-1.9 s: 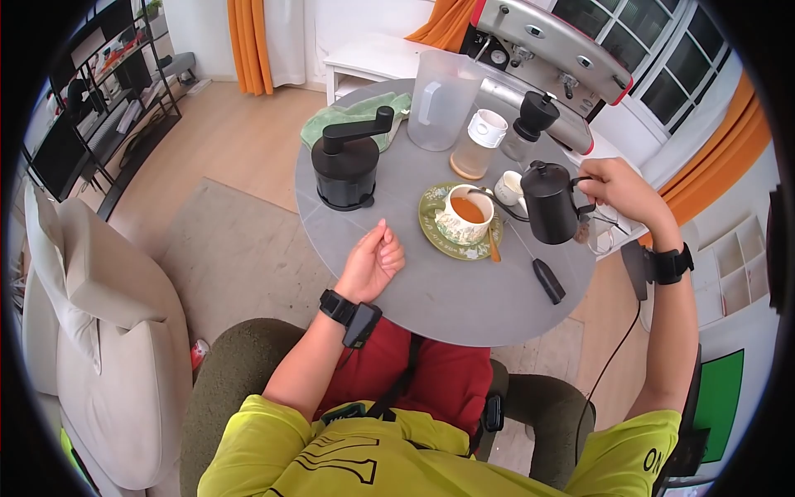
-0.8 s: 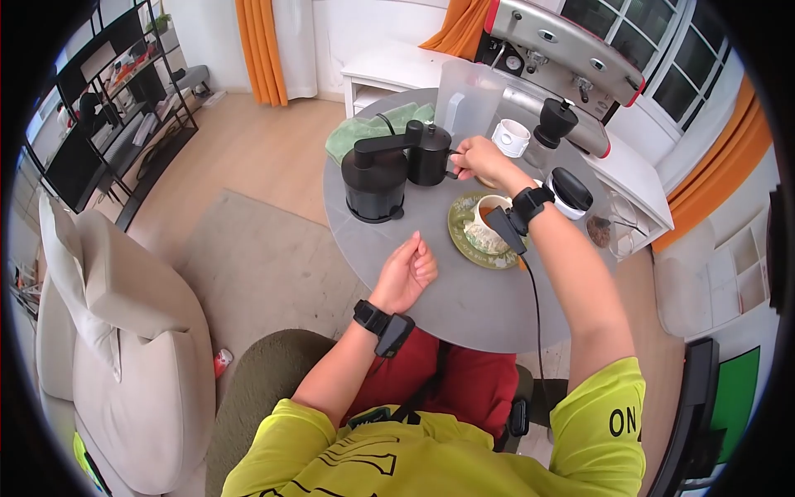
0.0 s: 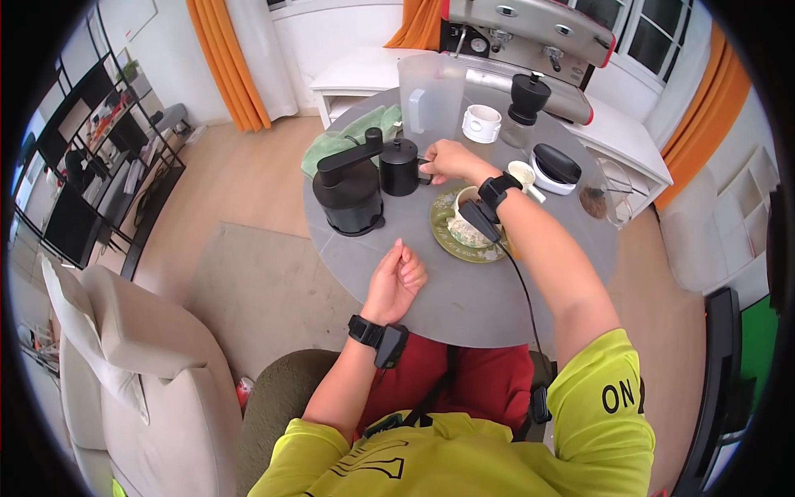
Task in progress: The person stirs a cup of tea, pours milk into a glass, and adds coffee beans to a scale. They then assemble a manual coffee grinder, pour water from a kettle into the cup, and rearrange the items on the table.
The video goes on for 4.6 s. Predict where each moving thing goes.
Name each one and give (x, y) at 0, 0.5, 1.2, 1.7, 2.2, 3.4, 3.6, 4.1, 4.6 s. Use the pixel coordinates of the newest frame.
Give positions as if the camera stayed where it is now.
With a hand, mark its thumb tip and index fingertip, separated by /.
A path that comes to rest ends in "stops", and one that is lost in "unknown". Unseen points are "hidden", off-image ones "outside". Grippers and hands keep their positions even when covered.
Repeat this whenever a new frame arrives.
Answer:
floral teacup with green handle: (467, 219) (467, 219) (474, 216) (485, 234) (491, 252) stops
green patterned saucer: (468, 226) (468, 226) (473, 226) (484, 244) (490, 261) stops
long gold spoon: (510, 237) (510, 237) (510, 229) (521, 246) (525, 262) (545, 235) (534, 255) (523, 244) (521, 245)
left hand: (397, 240)/(404, 260) (416, 239)/(416, 227) (439, 235)/(432, 219) (447, 252)/(442, 237) (450, 267)/(443, 250) (465, 241)/(461, 244) (466, 239)/(462, 241) (463, 244)/(459, 238) (460, 249)/(459, 235)
right hand: (422, 167)/(429, 165) (540, 207)/(531, 207) (519, 231)/(512, 221) (527, 251)/(520, 243) (533, 270)/(528, 258) (572, 267)/(566, 256) (571, 261)/(564, 255) (554, 248)/(553, 243) (546, 249)/(546, 241)

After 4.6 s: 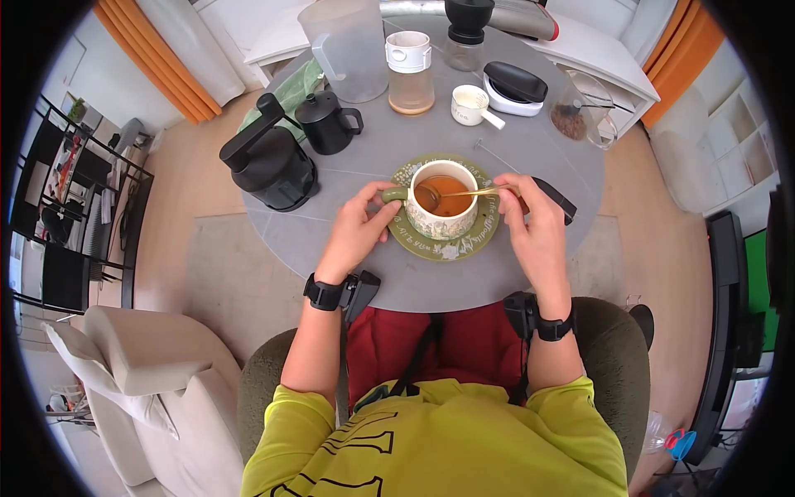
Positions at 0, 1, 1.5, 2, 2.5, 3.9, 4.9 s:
long gold spoon: (467, 194) (471, 183) (474, 193) (473, 209) (470, 204) (448, 174) (415, 163)
left hand: (399, 207)/(399, 190) (398, 186)/(401, 200) unknown
right hand: (504, 193)/(503, 183) (503, 178)/(499, 175) (500, 190)/(492, 189) (498, 206)/(491, 202) (483, 223)/(499, 188) (493, 209)/(491, 187) (489, 183)/(485, 171)

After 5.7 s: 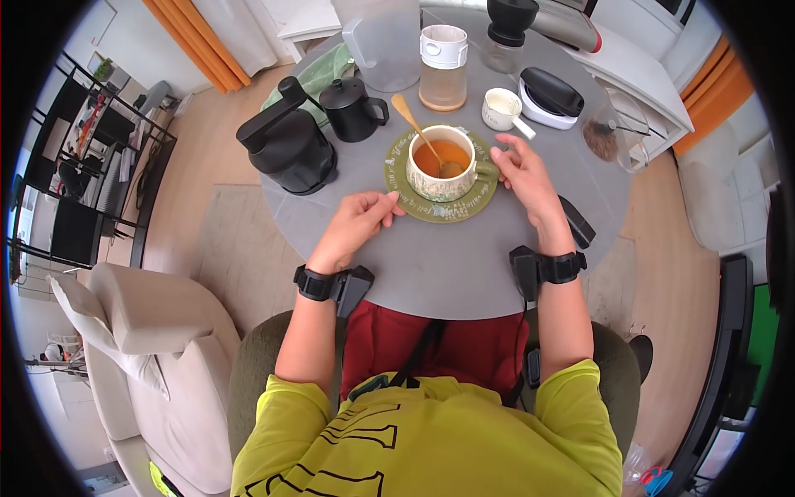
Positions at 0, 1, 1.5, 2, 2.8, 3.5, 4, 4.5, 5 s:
long gold spoon: (424, 137) (414, 152) (423, 146) (425, 146) (430, 149) (412, 128) (423, 142) (406, 148) (418, 135)
left hand: (394, 194)/(400, 213) (384, 129)/(381, 135) (401, 122)/(395, 130) (400, 123)/(401, 120) (409, 123)/(409, 123) (385, 103)/(382, 102) (397, 117)/(396, 118) (381, 121)/(377, 121) (390, 114)/(386, 115)
right hand: (491, 151)/(495, 142) (536, 170)/(521, 182) (527, 192)/(515, 210) (539, 197)/(526, 206) (553, 196)/(537, 208) (547, 197)/(532, 212) (546, 197)/(530, 213) (543, 199)/(527, 215) (540, 202)/(527, 217)

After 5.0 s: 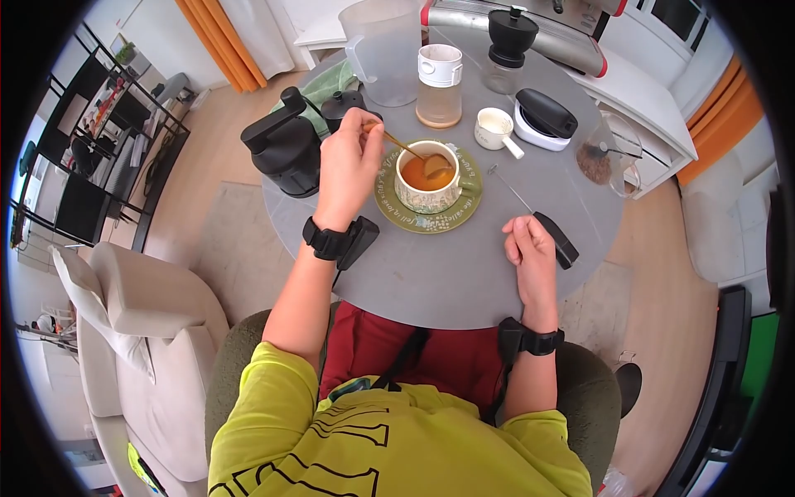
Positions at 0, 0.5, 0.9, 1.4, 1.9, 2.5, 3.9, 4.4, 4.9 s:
long gold spoon: (406, 148) (394, 168) (393, 156) (400, 168) (387, 162) (396, 150) (408, 165) (385, 165) (403, 150)
left hand: (380, 127)/(377, 128) (371, 144)/(371, 144) (374, 135)/(367, 131) (375, 144)/(374, 144) (362, 138)/(358, 135) (371, 129)/(366, 129) (385, 139)/(383, 138) (363, 140)/(360, 135) (381, 134)/(378, 133)

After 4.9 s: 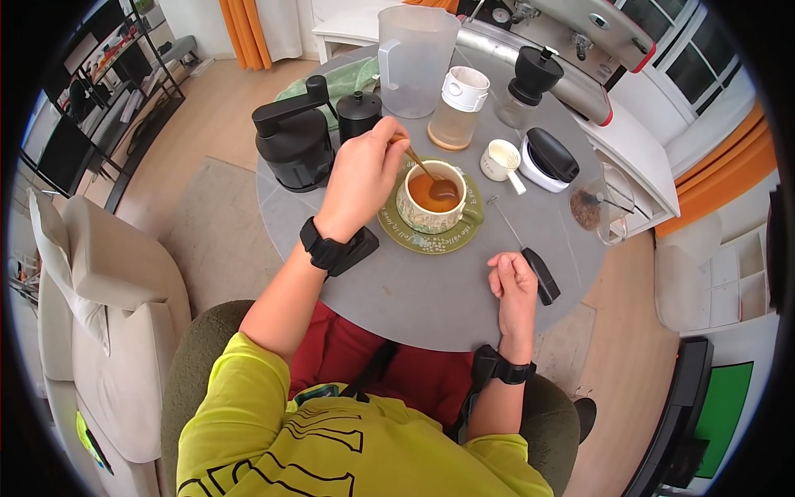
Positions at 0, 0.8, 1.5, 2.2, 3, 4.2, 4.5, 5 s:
long gold spoon: (421, 165) (420, 168) (423, 175) (419, 182) (422, 182) (395, 179) (391, 181) (399, 179)
left hand: (403, 145)/(400, 142) (399, 146)/(397, 145) (406, 151)/(402, 149) (405, 157)/(401, 153) (406, 157)/(403, 155) (353, 176)/(355, 175) (348, 174)/(351, 175) (356, 163)/(358, 167)

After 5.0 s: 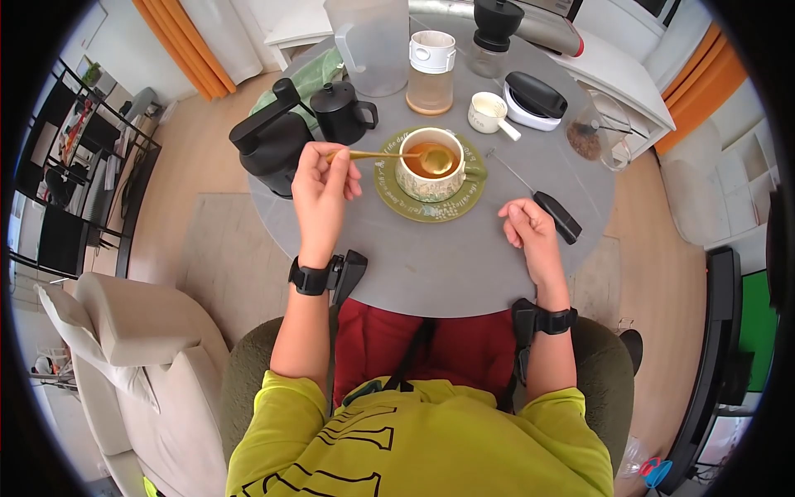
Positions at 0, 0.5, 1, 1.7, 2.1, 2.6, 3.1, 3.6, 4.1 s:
floral teacup with green handle: (430, 165) (428, 164) (426, 164) (451, 165) (448, 197) (468, 192) (468, 181) stops
long gold spoon: (391, 155) (378, 149) (352, 156) (349, 156) (353, 153) (354, 150) (361, 151) (355, 147) (352, 147)
left hand: (345, 152)/(348, 155) (329, 170)/(338, 170) (301, 182)/(308, 182) (296, 182)/(304, 179) (300, 177)/(307, 176) stops
right hand: (512, 205)/(502, 216) (492, 166)/(482, 173) (467, 163)/(479, 186) (516, 160)/(522, 197) (572, 191)/(542, 226) (598, 199)/(562, 227) (580, 190)/(552, 213) stops

